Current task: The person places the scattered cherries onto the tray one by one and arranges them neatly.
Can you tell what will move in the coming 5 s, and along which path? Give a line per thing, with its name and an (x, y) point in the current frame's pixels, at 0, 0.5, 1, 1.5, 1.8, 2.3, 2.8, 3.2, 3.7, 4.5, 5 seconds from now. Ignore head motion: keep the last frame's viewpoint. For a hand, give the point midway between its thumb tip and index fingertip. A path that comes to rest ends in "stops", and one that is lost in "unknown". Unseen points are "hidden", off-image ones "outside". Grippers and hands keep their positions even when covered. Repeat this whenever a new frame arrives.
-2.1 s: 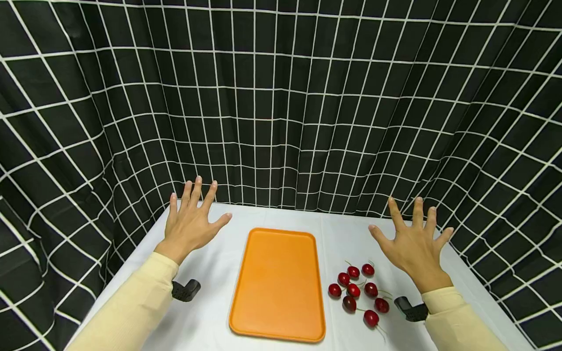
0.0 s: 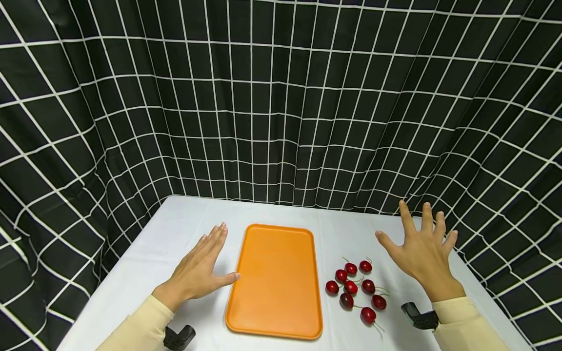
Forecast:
red cherry with stem: (368, 287) (368, 287) (368, 287) (368, 287) (368, 287) (368, 287) (368, 287) (368, 287) (369, 284) (369, 266) (333, 229)
left hand: (237, 251) (246, 280) (247, 293) (246, 299) stops

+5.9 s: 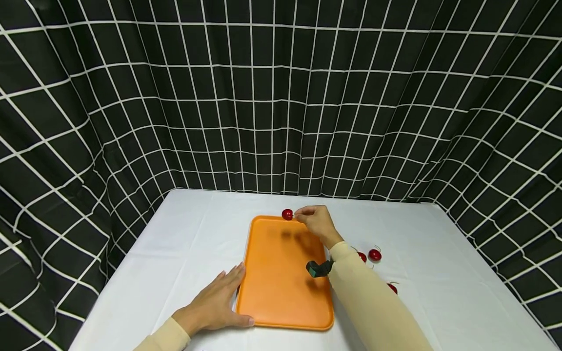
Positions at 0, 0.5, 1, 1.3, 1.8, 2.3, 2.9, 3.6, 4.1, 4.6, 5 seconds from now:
red cherry with stem: (287, 214) (272, 217) (263, 221) stops
right hand: (300, 217) (284, 220) (276, 222) (274, 222) (272, 221) (275, 221) (305, 201) (362, 199) (389, 224) (388, 238) (385, 244)

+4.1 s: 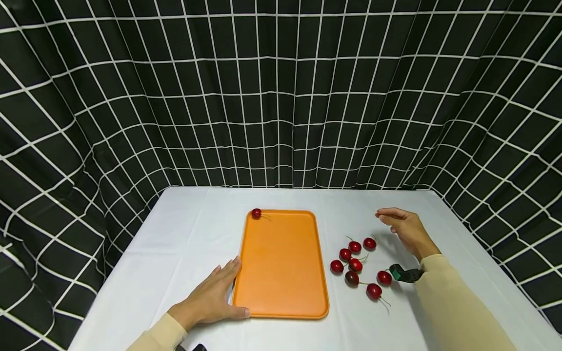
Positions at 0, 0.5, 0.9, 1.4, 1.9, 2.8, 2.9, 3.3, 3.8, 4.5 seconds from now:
red cherry with stem: (370, 244) (370, 244) (370, 244) (371, 244) (375, 245) (334, 210) (327, 207) (291, 207) (271, 214) (255, 225)
right hand: (382, 214) (382, 228) (379, 234) (380, 235) (388, 241) (351, 208) (343, 206) (309, 205) (287, 214) (270, 224)

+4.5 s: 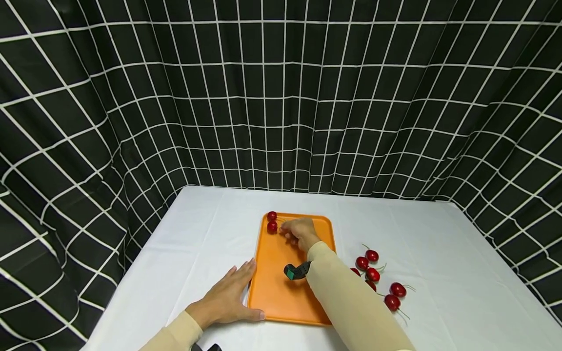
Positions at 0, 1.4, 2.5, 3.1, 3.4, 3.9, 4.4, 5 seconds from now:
right hand: (287, 227) (283, 226) (315, 208) (390, 211) (421, 227) (428, 267) (424, 276) (416, 288)

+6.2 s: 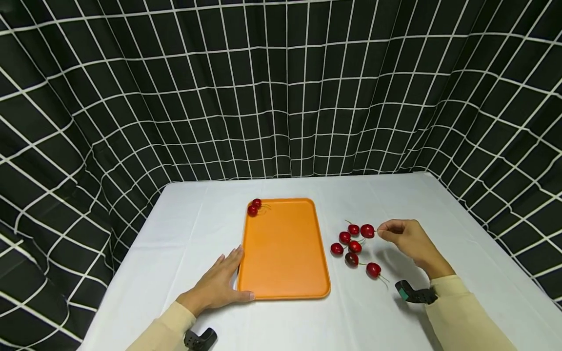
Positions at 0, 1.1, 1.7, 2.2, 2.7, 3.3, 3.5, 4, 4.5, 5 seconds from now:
red cherry with stem: (367, 231) (274, 201) (256, 214) (254, 217) stops
right hand: (383, 232) (290, 202) (271, 214) (267, 218) (266, 219) (266, 219) (266, 220) (266, 219) (287, 198) (336, 188)

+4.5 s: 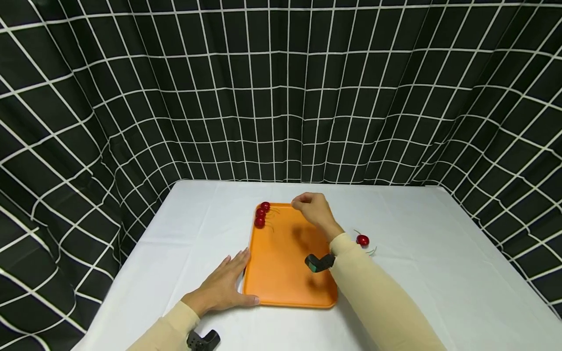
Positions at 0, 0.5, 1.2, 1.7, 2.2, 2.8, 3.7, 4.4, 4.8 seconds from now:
bright red cherry with stem: (364, 258) (364, 258) (364, 258) (364, 258) (368, 251) (337, 225) (279, 209) (258, 225) (257, 231)
right hand: (298, 203) (350, 197) (382, 243) (379, 249) (385, 242) (357, 218) (300, 205) (277, 221) (274, 225)

